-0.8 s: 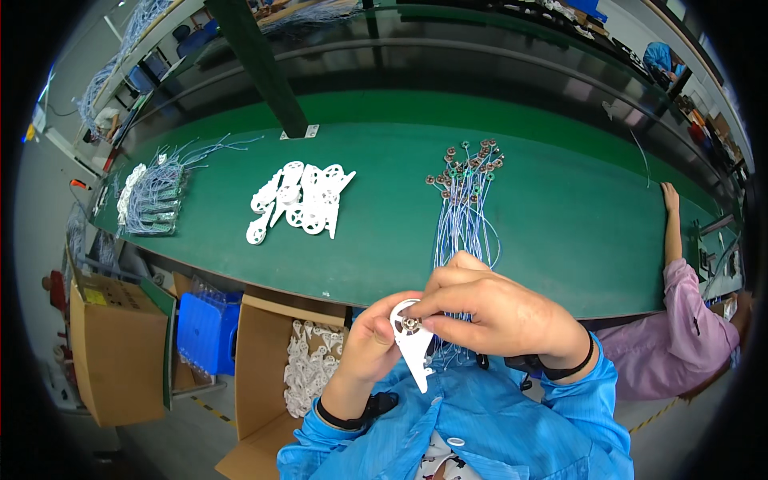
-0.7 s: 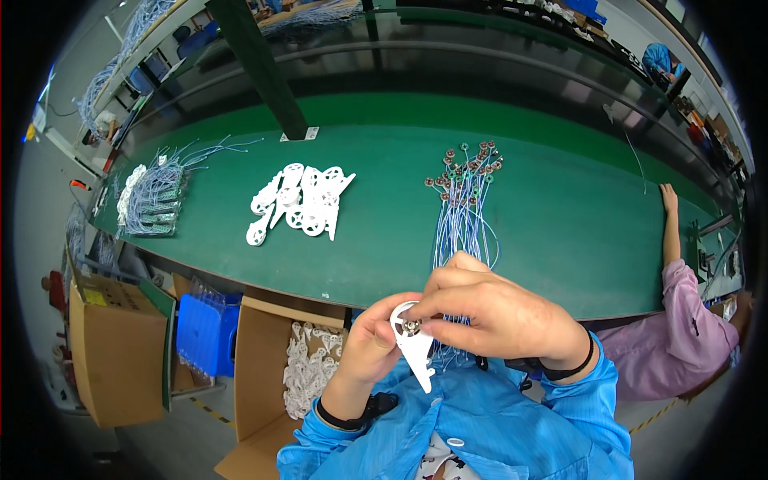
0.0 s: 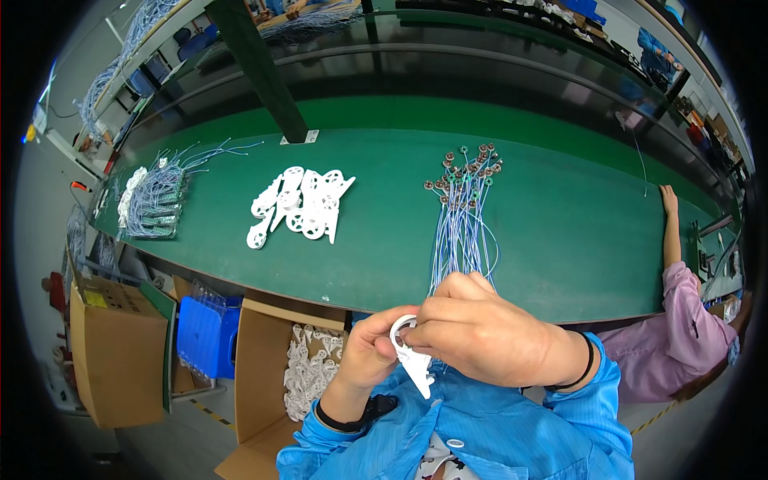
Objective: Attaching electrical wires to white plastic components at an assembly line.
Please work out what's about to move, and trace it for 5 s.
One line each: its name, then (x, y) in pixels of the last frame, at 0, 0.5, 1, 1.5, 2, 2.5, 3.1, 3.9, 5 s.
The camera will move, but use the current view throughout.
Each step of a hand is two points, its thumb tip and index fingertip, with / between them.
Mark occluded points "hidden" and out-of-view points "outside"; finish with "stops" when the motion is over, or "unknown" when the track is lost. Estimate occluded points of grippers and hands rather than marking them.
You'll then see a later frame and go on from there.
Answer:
white plastic component with wired metal disc: (412, 353) (425, 344) (427, 336) (434, 310) (491, 283) (501, 271) (470, 290) (447, 210) (560, 121)
left hand: (377, 348)/(418, 307) (392, 349)/(422, 309) (375, 330)/(418, 296) (373, 330)/(411, 288) (383, 310)/(412, 274) (399, 293)/(413, 260) (410, 286)/(415, 258) (403, 264)/(406, 237) (335, 241)/(329, 236)
right hand: (440, 349)/(417, 343) (446, 346)/(430, 345) (433, 339)/(418, 320) (446, 316)/(448, 309) (432, 317)/(425, 292) (436, 301)/(422, 282) (431, 294)/(423, 279) (428, 270)/(415, 254) (573, 129)/(575, 138)

